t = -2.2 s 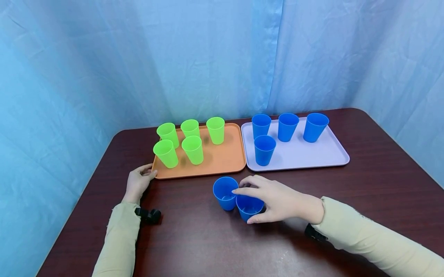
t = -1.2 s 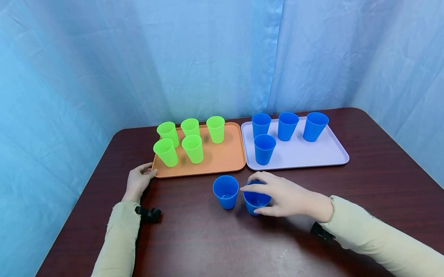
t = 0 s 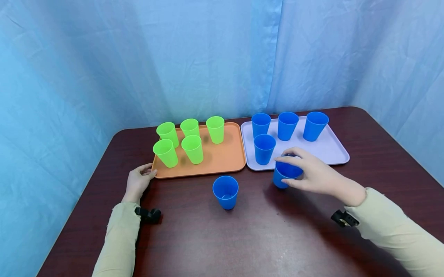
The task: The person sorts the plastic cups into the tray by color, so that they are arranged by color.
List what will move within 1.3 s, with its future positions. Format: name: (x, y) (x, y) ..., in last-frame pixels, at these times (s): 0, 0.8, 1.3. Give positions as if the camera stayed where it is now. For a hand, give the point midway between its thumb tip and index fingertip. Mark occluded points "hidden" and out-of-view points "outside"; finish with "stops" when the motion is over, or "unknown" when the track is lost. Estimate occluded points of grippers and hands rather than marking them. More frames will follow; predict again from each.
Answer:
blue plastic cup: (287, 172) (295, 148) hidden
right hand: (282, 171) (292, 144) unknown

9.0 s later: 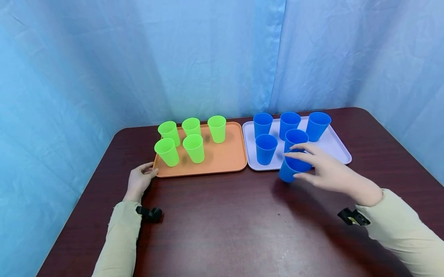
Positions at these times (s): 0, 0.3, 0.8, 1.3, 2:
blue plastic cup: (293, 167) (310, 163) (326, 149) (322, 146) hidden
right hand: (293, 167) (309, 161) (325, 145) (321, 140) unknown

